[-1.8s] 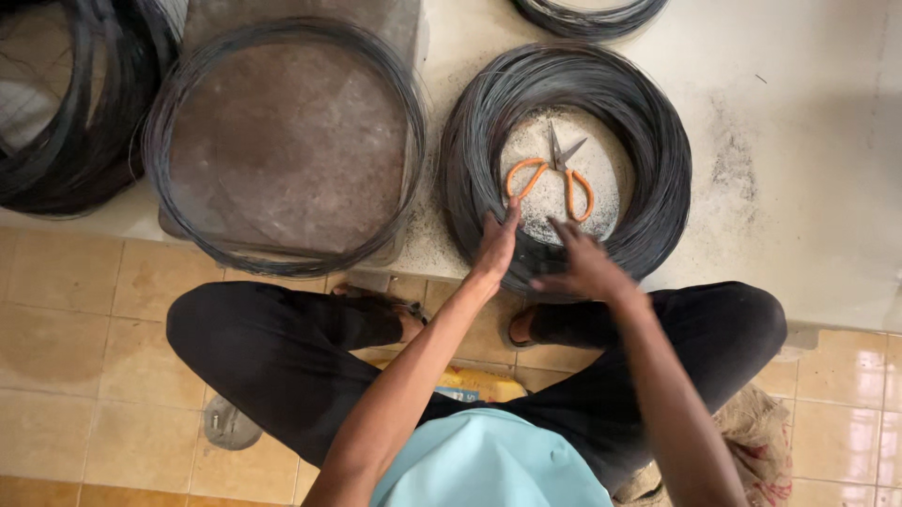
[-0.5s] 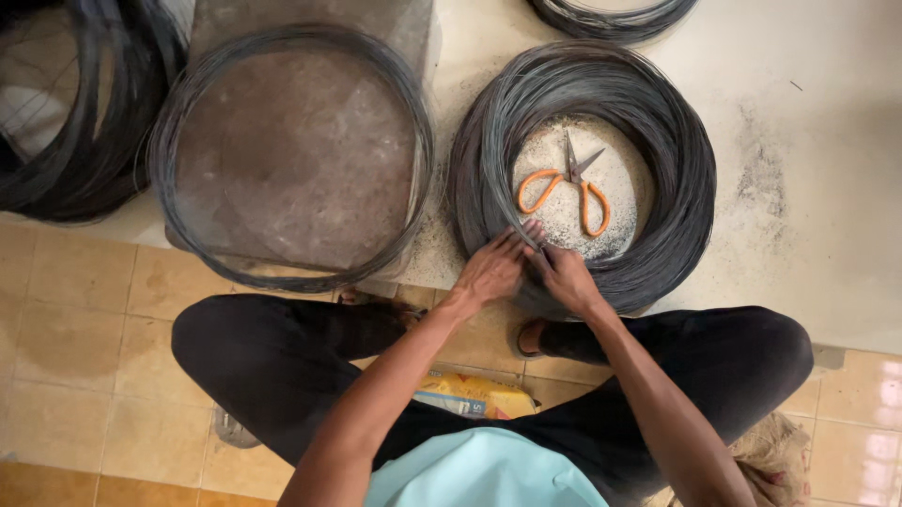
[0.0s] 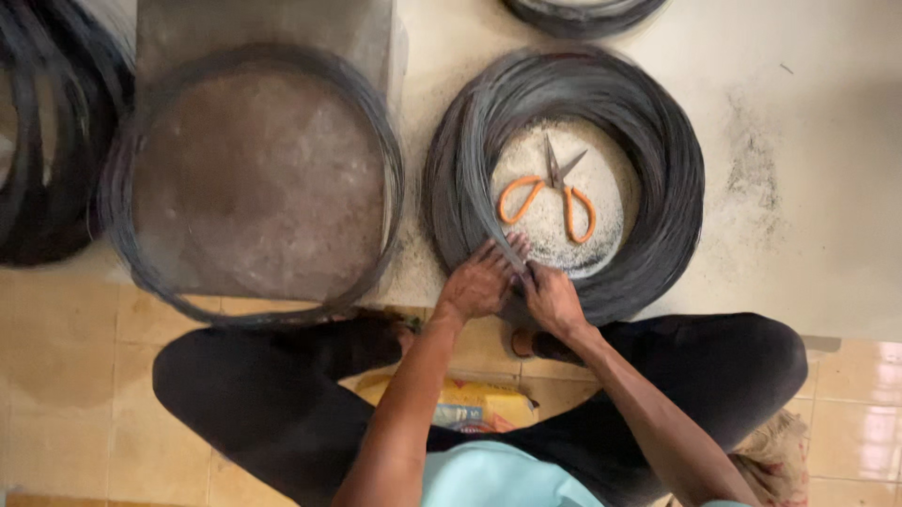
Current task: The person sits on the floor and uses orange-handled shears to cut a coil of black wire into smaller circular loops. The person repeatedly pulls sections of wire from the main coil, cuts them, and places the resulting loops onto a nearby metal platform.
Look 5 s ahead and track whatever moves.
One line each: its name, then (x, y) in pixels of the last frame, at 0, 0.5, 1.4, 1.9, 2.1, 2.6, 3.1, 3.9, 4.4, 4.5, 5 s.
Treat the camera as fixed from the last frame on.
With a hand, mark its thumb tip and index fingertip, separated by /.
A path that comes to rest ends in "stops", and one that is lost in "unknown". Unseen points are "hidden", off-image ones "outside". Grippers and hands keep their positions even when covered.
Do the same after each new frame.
thin bundle of black wire loops: (578, 173) (576, 167) (627, 158) (603, 182) (600, 179) (605, 178) (604, 179) (650, 160) (679, 160) (689, 160) (681, 148)
left hand: (514, 278)/(528, 246) (516, 280)/(525, 248) (514, 277)/(530, 242) (517, 274)/(520, 251) (510, 277)/(508, 238) (523, 208)/(536, 220) (532, 197)/(548, 216) (556, 221)/(559, 242) (533, 264)/(542, 285) (538, 265)/(547, 279) (541, 263)/(547, 260)
right hand: (519, 269)/(520, 266) (515, 269)/(519, 276) (576, 240)/(585, 257) (543, 275)/(548, 274) (543, 274)/(549, 269) (607, 338)/(643, 306) (673, 284)/(609, 299) (679, 261)/(666, 270) (724, 290)/(693, 305) (724, 288)/(695, 302) (626, 272)/(628, 267)

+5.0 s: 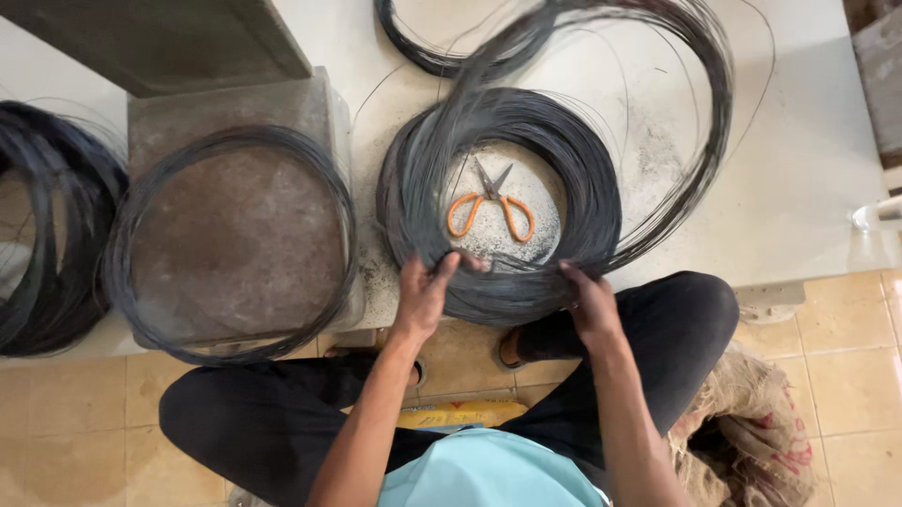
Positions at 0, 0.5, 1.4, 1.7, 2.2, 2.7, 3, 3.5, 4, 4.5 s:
thin bundle of black wire loops: (561, 148) (543, 149) (507, 167) (506, 180) (505, 185) (510, 191) (539, 164) (563, 163) (554, 167) (560, 150)
left hand: (460, 251)/(467, 251) (464, 256)/(469, 253) (447, 217)/(444, 217) (442, 213)/(442, 209) (446, 218)/(443, 213) (452, 258)/(452, 254) (455, 259)/(456, 248) (368, 204)/(403, 186) (454, 335)/(445, 345) (549, 362)/(501, 391)
right hand: (562, 260)/(569, 259) (564, 234)/(599, 239) (589, 214)/(602, 213) (592, 205)/(603, 219) (565, 277)/(516, 309) (606, 228)/(593, 240) (655, 231)/(629, 254) (687, 218)/(656, 245) (664, 194)/(643, 227) (662, 188)/(644, 224)

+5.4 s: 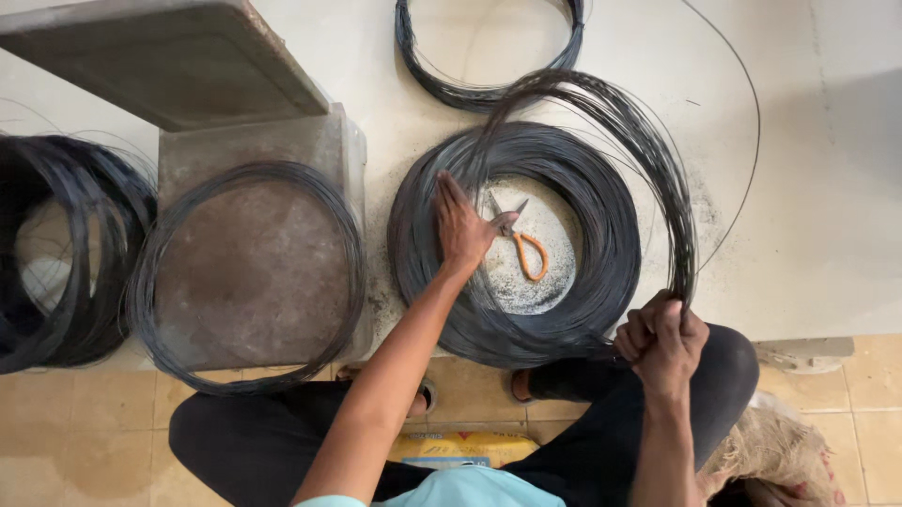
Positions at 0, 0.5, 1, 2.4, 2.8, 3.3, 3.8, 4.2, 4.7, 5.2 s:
thin bundle of black wire loops: (578, 214) (603, 200) (535, 182) (567, 201) (540, 196) (545, 200) (513, 212) (474, 209) (332, 214) (253, 255)
left hand: (521, 217)/(446, 174) (461, 178)/(449, 164) (378, 163)/(381, 162) (402, 185)/(406, 188) (385, 195)/(390, 198) (391, 194)/(393, 198) (363, 205)/(367, 204) (310, 196)/(320, 196) (171, 215)/(181, 204) (136, 248)/(151, 247)
right hand: (683, 298)/(655, 332) (752, 289)/(707, 318) (692, 236)/(658, 262) (715, 267)/(675, 281) (685, 250)/(649, 269) (692, 242)/(658, 263) (646, 255)/(623, 272) (608, 242)/(613, 258) (516, 242)/(505, 254) (366, 272)/(374, 277)

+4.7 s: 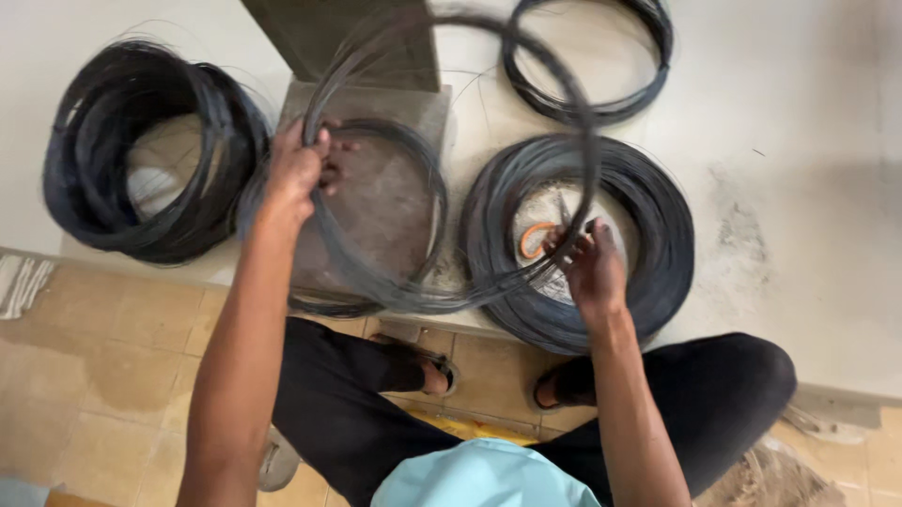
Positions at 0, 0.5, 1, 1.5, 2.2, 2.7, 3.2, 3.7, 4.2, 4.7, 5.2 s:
thin bundle of black wire loops: (451, 162) (358, 193) (359, 210) stops
left hand: (328, 128)/(336, 123) (251, 168)/(263, 171) (258, 183)/(244, 179) (260, 183)/(244, 183) (281, 165)/(255, 173) (359, 186)/(339, 153) (496, 279)/(504, 278) (505, 280)/(496, 271) (501, 238)/(510, 236) (388, 226)/(394, 218) (391, 272)/(393, 262)
right hand: (601, 222)/(589, 231) (467, 217)/(471, 224) (465, 249)/(475, 253) (620, 261)/(619, 269) (691, 282)/(690, 292) (763, 267)/(747, 264) (769, 274)/(764, 262) (762, 224)/(752, 224) (480, 267)/(481, 250) (580, 260)/(579, 256) (636, 261)/(624, 262)

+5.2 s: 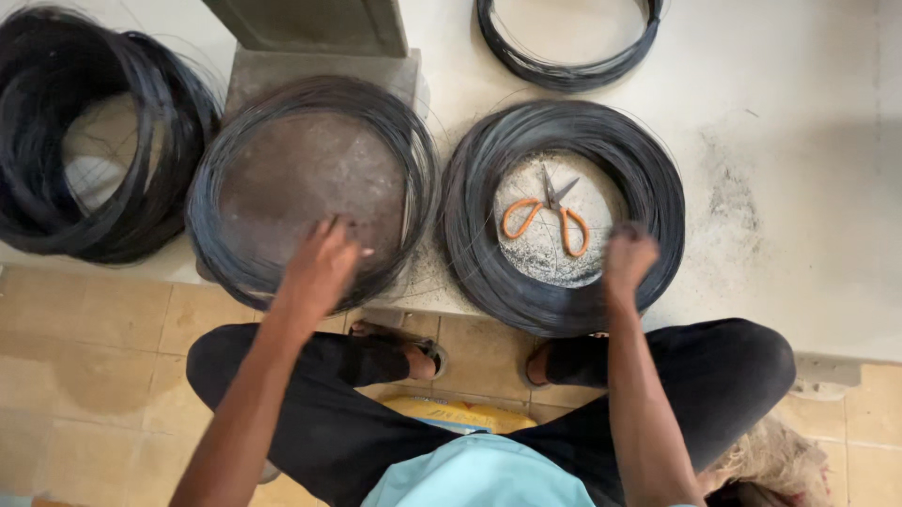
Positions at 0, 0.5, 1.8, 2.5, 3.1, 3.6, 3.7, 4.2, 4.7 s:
orange-handled shears: (550, 206) (550, 206) (582, 313) (564, 353) (534, 302) (526, 303) (535, 302) (547, 311) (570, 332)
left hand: (359, 266)/(360, 254) (517, 335)/(521, 330) (583, 317)/(583, 321) (515, 284)/(514, 252) (493, 303)/(498, 280) (493, 306)/(498, 281) (490, 302)/(495, 279) (478, 266)/(482, 252) (461, 261)/(465, 234)
right hand: (621, 232)/(609, 234) (568, 233)/(586, 224) (616, 330)/(626, 321) (550, 365)/(552, 343) (526, 297)/(518, 310) (509, 316)/(526, 331) (516, 319)/(528, 328) (530, 319)/(538, 339) (552, 351)/(562, 360)

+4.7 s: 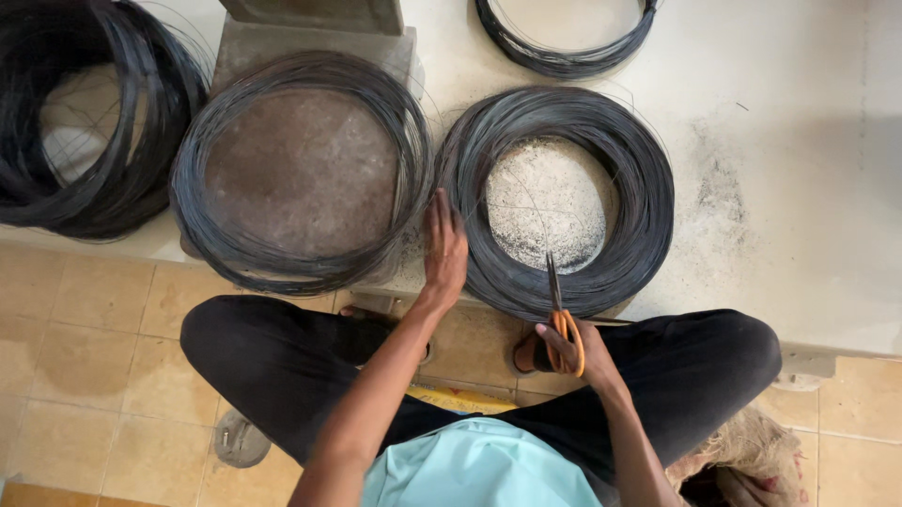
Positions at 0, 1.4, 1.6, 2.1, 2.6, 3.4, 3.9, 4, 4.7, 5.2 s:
orange-handled shears: (560, 315) (508, 296) (503, 290) (500, 283) (507, 283) (501, 287) (504, 286) (505, 286) (518, 261) (529, 242)
left hand: (454, 241)/(458, 214) (467, 272)/(472, 244) (464, 272)/(472, 249) (469, 269)/(473, 249) (463, 264)/(474, 254) (473, 266)/(472, 248) (463, 275)/(472, 256) (464, 277)/(473, 255) (465, 263)/(472, 246) (454, 126)/(456, 120)
right hand: (541, 334)/(551, 343) (501, 307)/(499, 306) (499, 298)/(496, 295) (481, 285)/(495, 296) (499, 263)/(494, 297) (478, 280)/(496, 303) (484, 287)/(501, 312) (472, 294)/(499, 315) (491, 270)/(504, 286) (504, 238)/(507, 269)

